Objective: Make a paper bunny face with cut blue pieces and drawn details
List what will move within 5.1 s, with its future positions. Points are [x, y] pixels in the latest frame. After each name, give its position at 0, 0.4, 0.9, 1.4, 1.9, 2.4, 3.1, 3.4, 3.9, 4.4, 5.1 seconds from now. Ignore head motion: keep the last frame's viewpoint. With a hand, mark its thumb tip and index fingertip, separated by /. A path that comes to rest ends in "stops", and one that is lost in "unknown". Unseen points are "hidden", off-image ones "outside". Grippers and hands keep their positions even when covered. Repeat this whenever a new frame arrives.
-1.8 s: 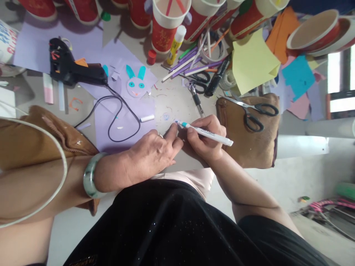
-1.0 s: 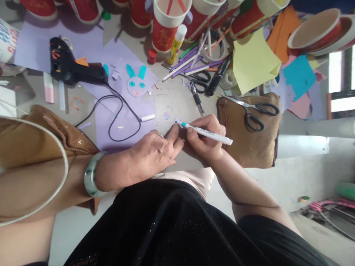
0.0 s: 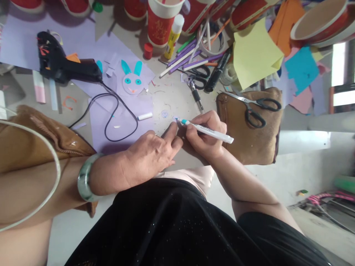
left hand: [169, 154]/[179, 135] [170, 153]/[180, 136] [170, 153]/[175, 137] [170, 153]/[175, 137] [171, 153]/[175, 138] [171, 153]/[176, 139] [169, 152]/[172, 138] [167, 151]/[173, 137] [168, 152]/[173, 138] stops

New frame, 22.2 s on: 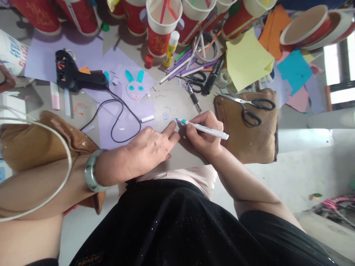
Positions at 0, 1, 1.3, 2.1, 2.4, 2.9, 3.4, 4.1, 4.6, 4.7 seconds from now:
white marker with teal band: [203, 129] [210, 126] [204, 114] [189, 118] [188, 115] [183, 117] [182, 117] [181, 135] [240, 126] [231, 131]
left hand: [166, 151]/[177, 135] [172, 149]/[172, 136] [180, 141]/[171, 141] [159, 170]/[151, 167] [156, 167]/[147, 166] [192, 112]/[181, 118] [164, 83]/[158, 92] [156, 110]/[152, 110] [145, 118]/[144, 117] [143, 116]/[143, 117]
right hand: [188, 123]/[191, 126] [196, 119]/[199, 121] [195, 111]/[187, 105] [183, 118]/[177, 114] [180, 119]/[174, 114] [180, 117]/[176, 109] [175, 119]/[170, 113] [175, 136]/[170, 132] [226, 120]/[227, 112] [218, 123]/[219, 119]

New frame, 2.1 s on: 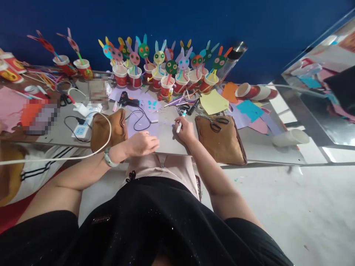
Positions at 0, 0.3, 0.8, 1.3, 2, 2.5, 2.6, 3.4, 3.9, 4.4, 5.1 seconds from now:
white marker with teal band: [180, 124] [180, 123] [177, 124] [177, 125] [175, 132] [203, 124] [199, 127] [187, 117] [190, 125] [180, 134] [201, 118]
white marker cap: [155, 121] [155, 121] hidden hidden hidden [157, 120] [157, 121] [168, 116] [174, 114] [167, 125] [195, 108]
left hand: [158, 144]/[153, 146] [157, 145]/[151, 146] [176, 112]/[173, 117] [167, 104]/[164, 108] [162, 117]/[160, 117] [155, 121]/[155, 121] [154, 120]/[154, 121] [169, 118]/[166, 118] [176, 115]/[174, 116] [176, 117]/[177, 124] [170, 97]/[170, 105]
right hand: [176, 123]/[174, 122] [174, 124]/[172, 123] [175, 123]/[173, 120] [172, 125]/[170, 123] [171, 133]/[168, 130] [196, 122]/[197, 118] [192, 123]/[194, 122] [180, 115]/[184, 118] [188, 125]/[185, 124] [174, 133]/[170, 134] [200, 120]/[199, 118]

